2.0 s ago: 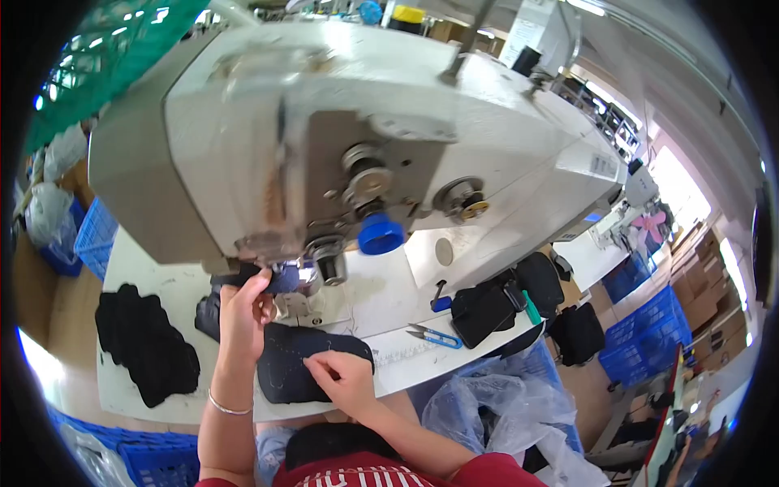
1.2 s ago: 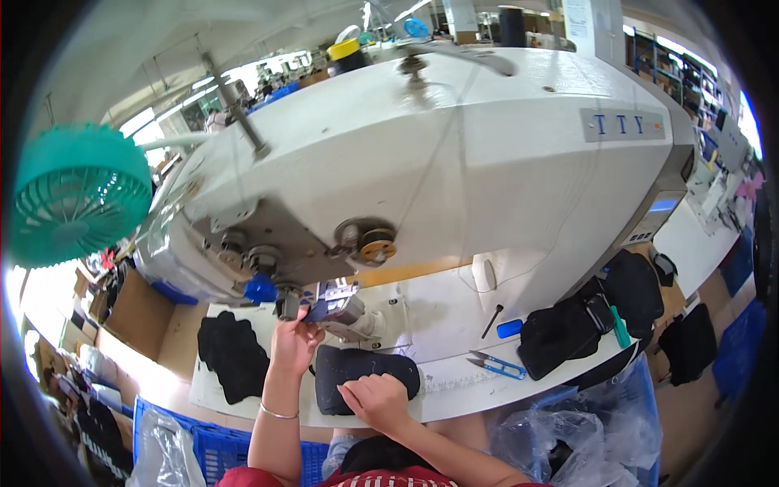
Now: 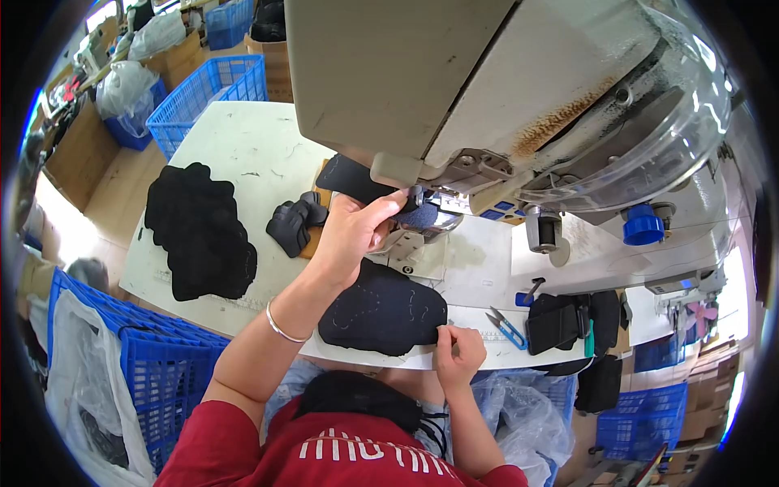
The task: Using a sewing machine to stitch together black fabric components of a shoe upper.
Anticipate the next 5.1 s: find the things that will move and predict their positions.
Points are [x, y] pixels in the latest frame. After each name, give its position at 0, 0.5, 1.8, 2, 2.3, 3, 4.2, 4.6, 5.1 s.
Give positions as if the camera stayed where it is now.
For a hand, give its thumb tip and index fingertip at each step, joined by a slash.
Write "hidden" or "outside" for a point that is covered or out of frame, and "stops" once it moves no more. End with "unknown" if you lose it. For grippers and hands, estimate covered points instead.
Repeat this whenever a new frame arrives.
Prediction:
black fabric panel with stitched overlay: [369, 190] [355, 195] [361, 224] [363, 226] [372, 231] [392, 247] [410, 234] [410, 229] [408, 220]
left hand: [395, 201]/[410, 199] [400, 201]/[409, 196] [365, 203]/[364, 207] [366, 211]/[367, 212] [372, 220]/[377, 221] [398, 246]/[401, 239] [415, 227]/[421, 225] [405, 219]/[407, 202] [399, 187]/[402, 189]
right hand: [442, 328]/[444, 331] [443, 330]/[445, 332] [424, 250]/[413, 216] [432, 251]/[417, 217] [433, 253]/[423, 215] [445, 256]/[444, 235] [485, 230]/[496, 215] [432, 269]/[438, 247] [426, 256]/[428, 237]

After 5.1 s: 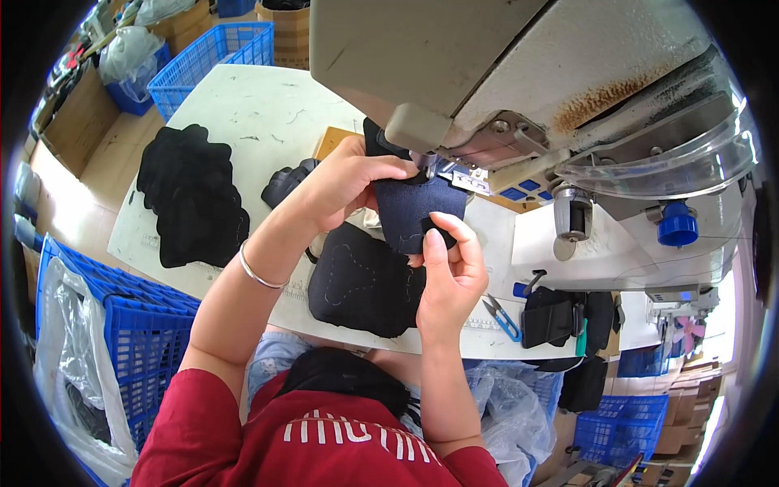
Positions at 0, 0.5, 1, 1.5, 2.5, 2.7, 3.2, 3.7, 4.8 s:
black fabric panel with stitched overlay: [414, 195] [411, 188] [404, 184] [406, 186] [409, 164] [317, 189] [197, 224] stops
black fabric panel with chalk marks: [365, 282] [365, 282] [365, 282] [365, 282] [365, 282] [365, 282] [364, 279] [374, 280] [417, 270]
small black lobed overlay patch: hidden hidden hidden hidden hidden hidden [285, 193] [286, 200] [384, 273]
left hand: [407, 159]/[410, 162] [406, 164]/[414, 166] [404, 175]/[409, 176] [395, 172]/[393, 184] [361, 172]/[357, 160] [267, 189]/[260, 177] [279, 207]/[263, 178] [281, 203]/[273, 186] [372, 267]/[363, 273]
right hand: [430, 234]/[434, 215] [457, 222]/[458, 203] [452, 221]/[451, 200] [499, 207]/[487, 193] [445, 258]/[459, 237] [424, 291]/[434, 270] [421, 292]/[437, 269] [434, 285]/[445, 268] [416, 292]/[415, 287]

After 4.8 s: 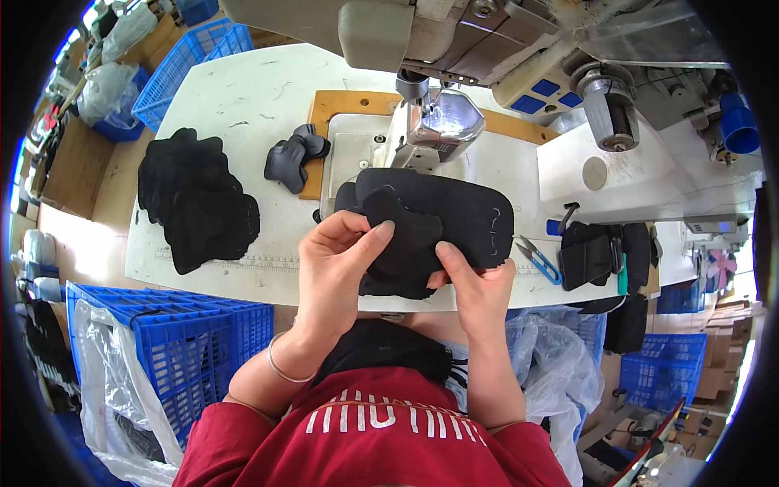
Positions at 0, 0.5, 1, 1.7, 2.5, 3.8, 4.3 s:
black fabric panel with chalk marks: [436, 222] [433, 221] [431, 221] [428, 224] [417, 141] [412, 132] [411, 137]
small black lobed overlay patch: [402, 231] [398, 231] [394, 228] [395, 230] [389, 127] [390, 112] [386, 110]
left hand: [386, 227]/[377, 235] [383, 227]/[374, 234] [383, 222]/[375, 206] [403, 241]/[406, 233] [403, 133]/[403, 125] [399, 113]/[404, 105] [400, 115]/[408, 106]
right hand: [440, 246]/[438, 241] [436, 240]/[439, 230] [433, 235]/[435, 226] [439, 242]/[443, 227] [437, 198]/[459, 152] [433, 167]/[455, 128] [476, 163]/[521, 136]

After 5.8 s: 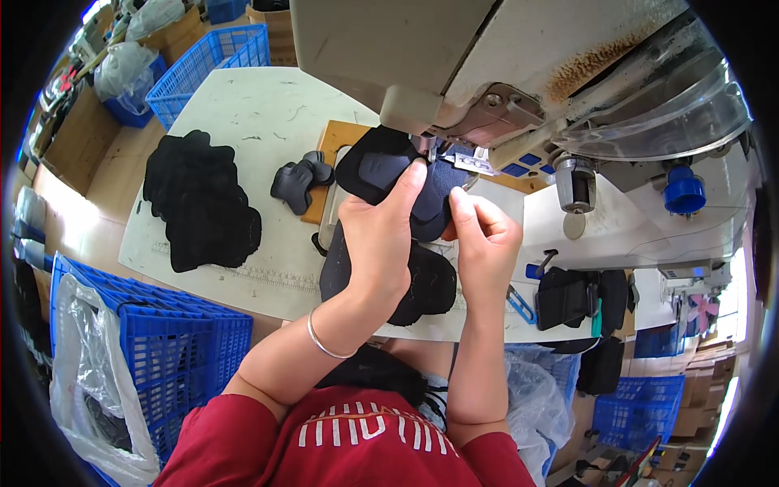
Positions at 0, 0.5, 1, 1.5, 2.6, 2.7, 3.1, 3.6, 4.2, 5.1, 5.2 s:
black fabric panel with chalk marks: [404, 183] [404, 183] [404, 186] [405, 188] [407, 168] [407, 168] [412, 173] [416, 166] [401, 156] [379, 155] [385, 160]
small black lobed overlay patch: [399, 177] [399, 178] [401, 183] [406, 188] [412, 173] [411, 172] [410, 164] [414, 159] [401, 157] [380, 154] [394, 159]
left hand: [415, 169]/[414, 169] [402, 176]/[400, 181] [395, 176]/[393, 188] [394, 179]/[397, 190] [415, 174]/[397, 204] [414, 170]/[401, 197] [409, 157]/[411, 165] [406, 151]/[412, 157] [406, 157]/[412, 166] [405, 165]/[413, 182] [385, 148]/[389, 163]
right hand: [454, 195]/[444, 214] [435, 212]/[427, 232] [438, 214]/[432, 237] [444, 213]/[435, 228] [432, 192]/[420, 212] [429, 190]/[417, 211] [410, 255]/[401, 256] [454, 293]/[450, 289] [461, 292]/[455, 289] [422, 217]/[429, 175] [424, 216]/[430, 174]

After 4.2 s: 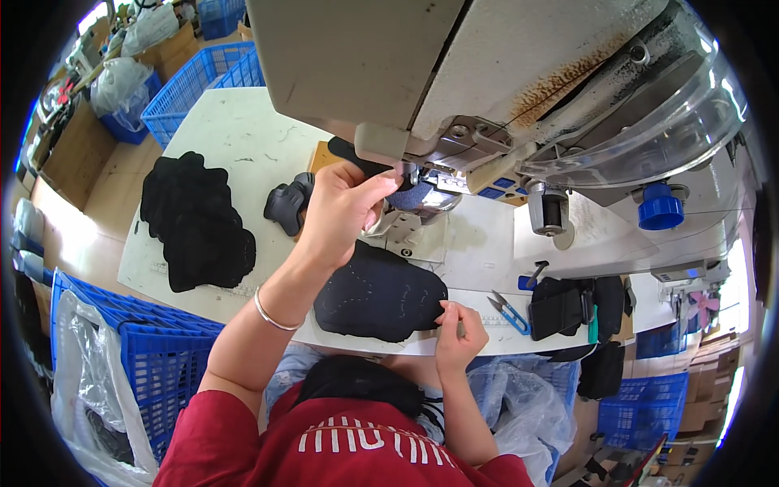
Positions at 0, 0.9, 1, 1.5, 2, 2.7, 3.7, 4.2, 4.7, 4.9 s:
black fabric panel with chalk marks: [387, 178] [365, 178] [371, 183] [369, 184] [368, 190] [363, 199] [377, 216] [378, 213] [374, 194] [374, 185]
small black lobed overlay patch: [387, 179] [366, 177] [379, 182] [379, 182] [381, 184] [376, 185] [392, 212] [395, 211] [392, 188] [389, 178]
left hand: [392, 178]/[398, 186] [391, 186]/[398, 203] [370, 171]/[375, 185] [351, 173]/[358, 185] [356, 189]/[364, 202] [361, 208]/[368, 212] [398, 240]/[405, 246] [401, 237]/[411, 242] [395, 211]/[401, 222] [397, 198]/[403, 215]
right hand: [452, 307]/[446, 304] [409, 237]/[414, 196] [411, 236]/[415, 195] [418, 234]/[419, 196] [427, 232]/[428, 197] [440, 227]/[429, 200] [420, 250]/[412, 260] [428, 242]/[423, 255] [420, 220]/[414, 235] [417, 216]/[413, 231]

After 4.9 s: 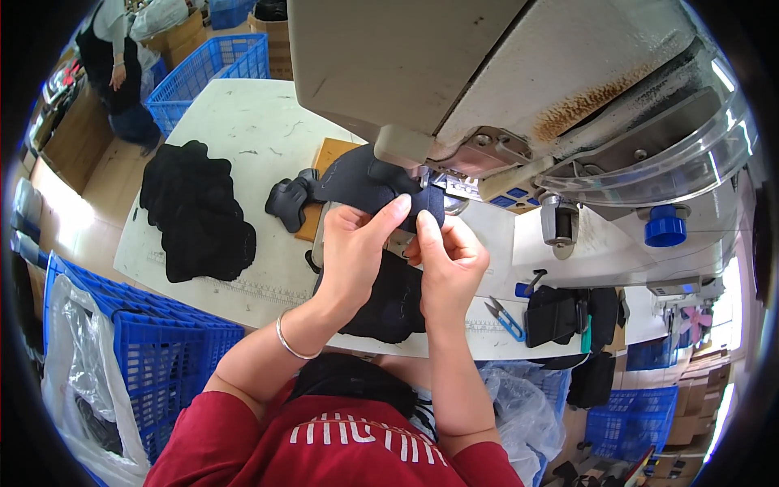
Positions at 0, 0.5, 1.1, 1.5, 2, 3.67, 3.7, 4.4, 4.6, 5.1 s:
black fabric panel with chalk marks: [380, 185] [372, 169] [361, 175] [365, 207] [369, 208] [413, 226] [414, 225] [413, 217] [411, 216] [407, 207]
small black lobed overlay patch: [396, 179] [389, 170] [385, 172] [379, 186] [379, 187] [400, 210] [402, 209] [400, 198] [397, 192] [391, 175]
left hand: [404, 199]/[408, 217] [400, 184]/[410, 191] [326, 123]/[327, 121] [369, 178]/[373, 179] [371, 185]/[374, 184] [419, 231]/[422, 223] [420, 230]/[423, 222] [419, 213]/[420, 205] [412, 208]/[416, 206] [401, 187]/[404, 185]
right hand: [422, 218]/[416, 233] [406, 285]/[401, 288] [425, 295]/[422, 295] [413, 245]/[414, 200] [426, 238]/[421, 195] [493, 208]/[477, 210] [499, 207]/[482, 209] [495, 218]/[512, 201] [474, 235]/[485, 211] [432, 244]/[436, 224]

